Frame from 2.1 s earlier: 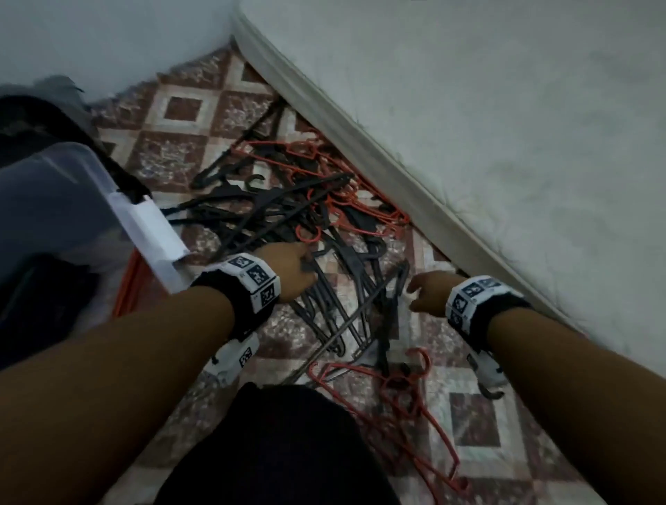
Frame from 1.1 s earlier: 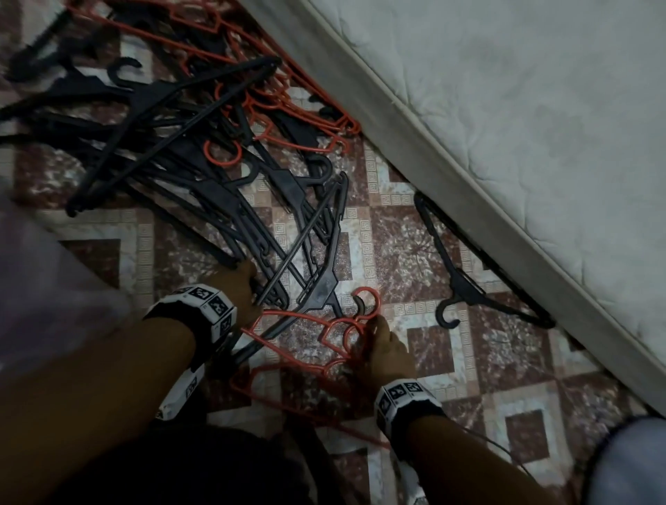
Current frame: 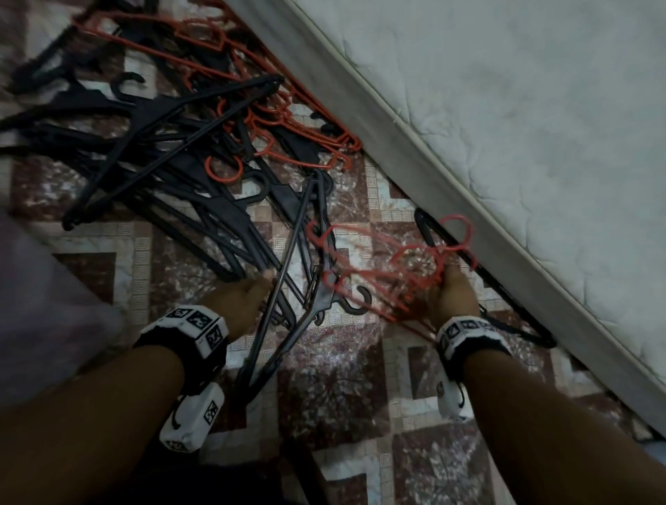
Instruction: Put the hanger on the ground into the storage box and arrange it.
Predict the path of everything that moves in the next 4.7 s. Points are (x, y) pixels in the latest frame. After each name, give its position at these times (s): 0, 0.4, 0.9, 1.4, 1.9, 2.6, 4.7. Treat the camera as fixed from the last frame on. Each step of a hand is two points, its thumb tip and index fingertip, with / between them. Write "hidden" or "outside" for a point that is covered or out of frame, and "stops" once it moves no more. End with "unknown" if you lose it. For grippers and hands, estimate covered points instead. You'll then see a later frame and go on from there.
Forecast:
red plastic hanger: (401, 260) (395, 255) (372, 231) (276, 186) (285, 193) (334, 236) hidden
red plastic hanger: (390, 297) (389, 287) (346, 263) (247, 229) (243, 235) (286, 281) hidden
black plastic hanger: (300, 292) (312, 295) (312, 310) (299, 323) hidden hidden hidden
black plastic hanger: (484, 283) (434, 250) (394, 239) (302, 197) (283, 192) (314, 234) hidden
left hand: (270, 270)/(267, 293) (296, 314)/(286, 318) (241, 286)/(226, 293) (247, 235)/(217, 249) (277, 255)/(273, 259) (322, 297)/(322, 298) unknown
right hand: (437, 283)/(435, 274) (430, 287)/(444, 274) (381, 265)/(394, 267) (300, 239)/(326, 219) (292, 248)/(307, 246) (329, 302)/(337, 277) unknown

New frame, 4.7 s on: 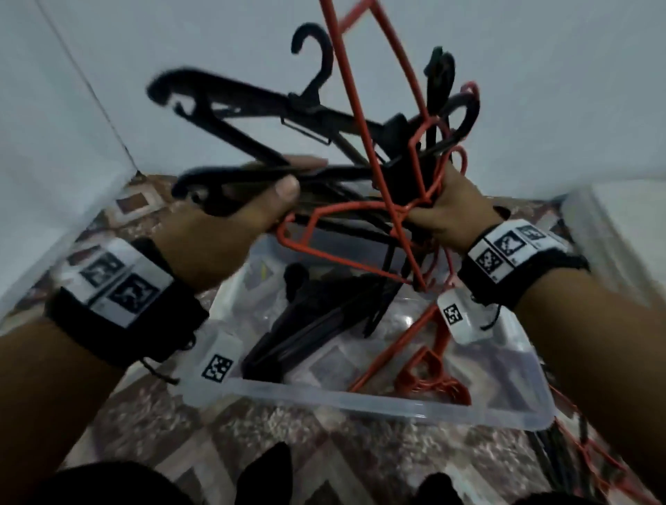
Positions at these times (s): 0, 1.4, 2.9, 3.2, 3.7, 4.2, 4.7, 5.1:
red plastic hanger: (390, 125) (362, 342) (395, 344) stops
red plastic hanger: (364, 234) (352, 354) (383, 355) stops
black plastic hanger: (302, 130) (412, 236) (368, 212) (370, 184) (418, 254) (449, 241) (451, 245) (440, 262)
black plastic hanger: hidden hidden hidden hidden hidden (365, 308) (372, 274) (435, 265)
black plastic hanger: (333, 198) (313, 339) hidden hidden hidden hidden hidden hidden
left hand: (292, 174)/(318, 169) (271, 335)/(252, 349) (389, 71)/(371, 101) (318, 88)/(322, 108) (303, 208)/(327, 227) (370, 310)/(365, 303) (409, 232)/(398, 231) (469, 197)/(459, 186)
right hand: (398, 214)/(407, 174) (386, 299)/(381, 293) (460, 226)/(468, 210) (446, 190)/(440, 195) (474, 198)/(457, 191) (497, 188)/(484, 181) (493, 183)/(484, 177) (479, 204)/(454, 186)

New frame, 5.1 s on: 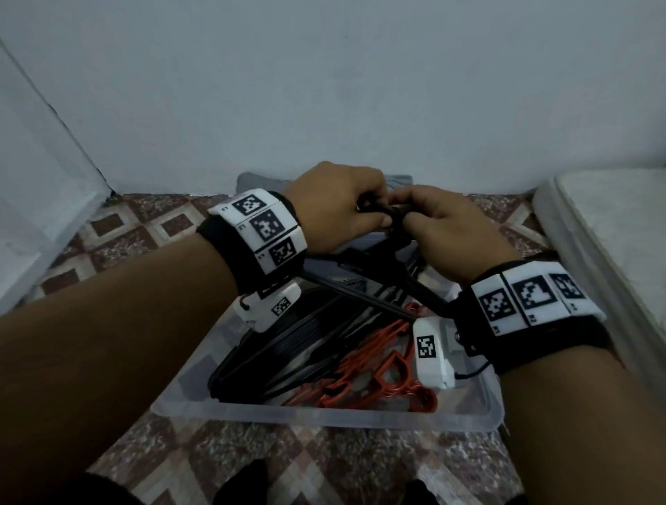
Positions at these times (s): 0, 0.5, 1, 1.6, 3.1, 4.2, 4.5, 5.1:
black plastic hanger: (390, 271) (435, 240) (431, 234) (444, 216) (388, 274) (438, 242) (441, 243) (450, 231)
black plastic hanger: (364, 281) (436, 262) (435, 252) (435, 235) (373, 285) (432, 255) (434, 255) (445, 244)
black plastic hanger: hidden (355, 328) (358, 312) (265, 312) (357, 281) (426, 260) (429, 259) (439, 249)
black plastic hanger: hidden hidden hidden (349, 322) (349, 322) (349, 322) (345, 310) (333, 304)
left hand: (390, 214)/(383, 203) (372, 297)/(364, 295) (369, 289)/(359, 293) (297, 265)/(282, 280) (309, 265)/(286, 281) (302, 288)/(286, 286) (354, 286)/(343, 269) (338, 278)/(327, 285)
right hand: (401, 220)/(377, 204) (452, 188)/(451, 171) (466, 171)/(462, 157) (520, 142)/(514, 126) (369, 223)/(360, 203) (433, 189)/(438, 175) (455, 172)/(459, 163) (487, 152)/(486, 151)

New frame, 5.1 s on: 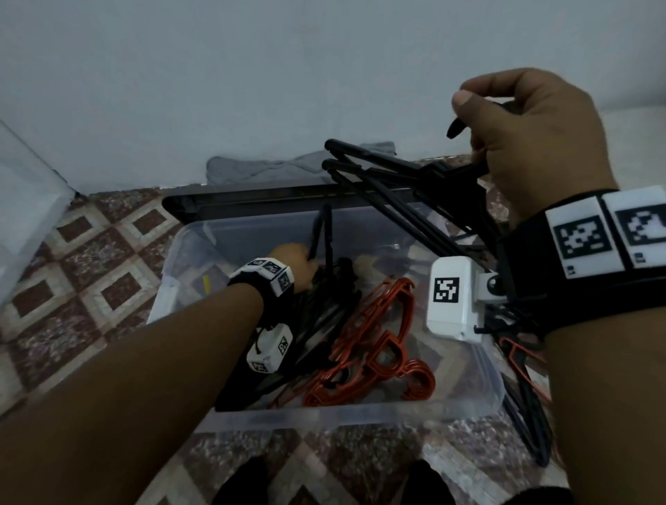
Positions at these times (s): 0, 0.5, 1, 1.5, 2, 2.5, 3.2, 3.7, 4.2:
black plastic hanger: (432, 198) (413, 216) (372, 230) (327, 270) (334, 277) (267, 216) (284, 267) (271, 298) (271, 308)
black plastic hanger: (421, 213) (403, 234) (362, 244) (319, 284) (331, 287) (267, 222) (285, 271) (271, 302) (272, 313)
black plastic hanger: (414, 221) (397, 241) (357, 252) (312, 291) (329, 293) (267, 227) (286, 276) (274, 306) (274, 318)
black plastic hanger: (312, 292) (235, 223) (275, 240) (295, 274) (319, 285) (264, 231) (284, 279) (274, 310) (277, 323)
left hand: (316, 262)/(305, 271) (191, 183)/(214, 192) (198, 213)/(217, 214) (255, 230)/(227, 238) (290, 279)/(283, 264) (225, 233)/(219, 242) (243, 290)/(236, 289) unknown
right hand: (461, 91)/(461, 92) (457, 61)/(418, 117) (354, 162)/(360, 134) (326, 217)/(313, 192) (316, 208)/(292, 182) (390, 160)/(429, 141) (364, 232)/(381, 221) (331, 257)/(333, 259) (350, 251)/(350, 258)

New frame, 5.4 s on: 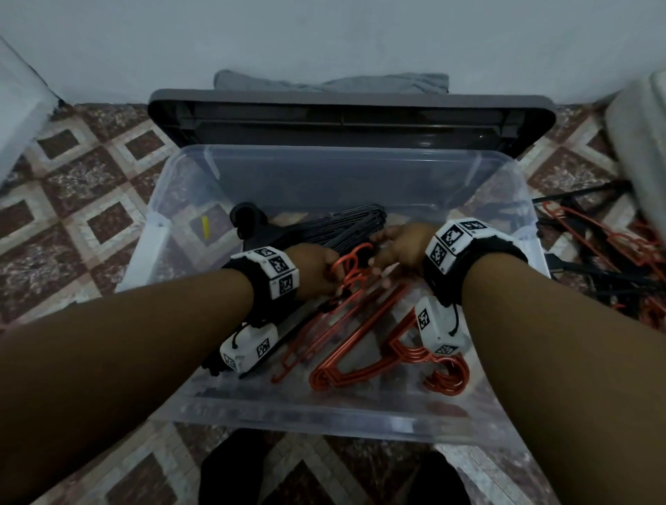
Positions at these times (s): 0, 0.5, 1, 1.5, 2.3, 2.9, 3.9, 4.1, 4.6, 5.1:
red plastic hanger: (343, 302) (328, 297) (306, 272) (328, 263) (332, 264) (330, 262) (348, 268) (338, 266) (328, 270) (343, 278)
red plastic hanger: (349, 318) (349, 318) (349, 318) (355, 285) (354, 295) (357, 290) (362, 295) (359, 291) (356, 294) (352, 301)
black plastic hanger: (307, 318) (309, 305) (307, 292) (305, 287) (309, 289) (306, 289) (267, 244) (268, 248) (289, 262) (280, 273)
left hand: (337, 287)/(337, 282) (352, 245)/(345, 257) (330, 179)/(328, 203) (314, 221)/(330, 235) (333, 255)/(324, 245) (334, 258)/(329, 259) (249, 164)/(255, 181) (235, 192)/(235, 193) (294, 289)/(281, 218) (336, 250)/(336, 231)
right hand: (374, 271)/(368, 251) (354, 252)/(350, 232) (355, 248)/(347, 230) (348, 237)/(349, 237) (347, 230)/(335, 235) (340, 243)/(336, 240) (376, 242)/(378, 232) (376, 245)/(376, 235) (363, 252)/(359, 240) (376, 247)/(369, 243)

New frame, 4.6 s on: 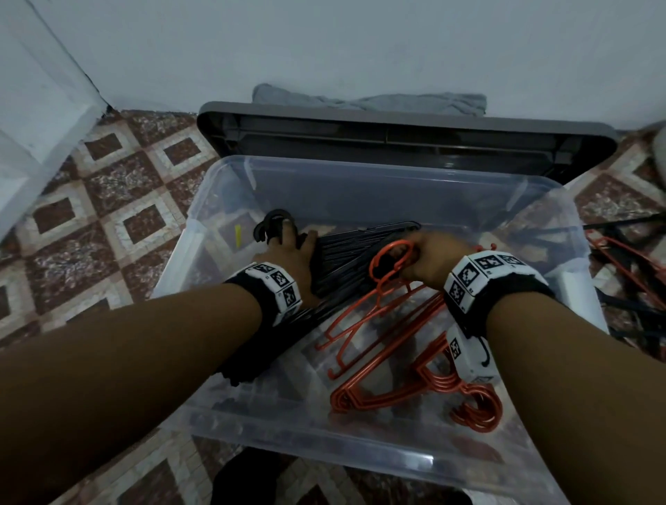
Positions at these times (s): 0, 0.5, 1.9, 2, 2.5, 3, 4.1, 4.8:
red plastic hanger: (383, 297) (394, 307) (618, 197) (629, 188) (540, 223) (439, 306) (401, 336) (442, 277)
red plastic hanger: (387, 315) (383, 323) (403, 343) (413, 324) (376, 307) (389, 378) (362, 385) (419, 300)
black plastic hanger: (317, 276) (304, 297) stops
left hand: (322, 304)/(312, 231) (368, 268)/(369, 248) (288, 191)/(285, 186) (291, 198)/(289, 178) (360, 227)/(352, 214) (421, 250)/(409, 223) (442, 210)/(399, 235) (377, 350)/(354, 325)
right hand: (396, 272)/(393, 259) (411, 268)/(404, 264) unknown

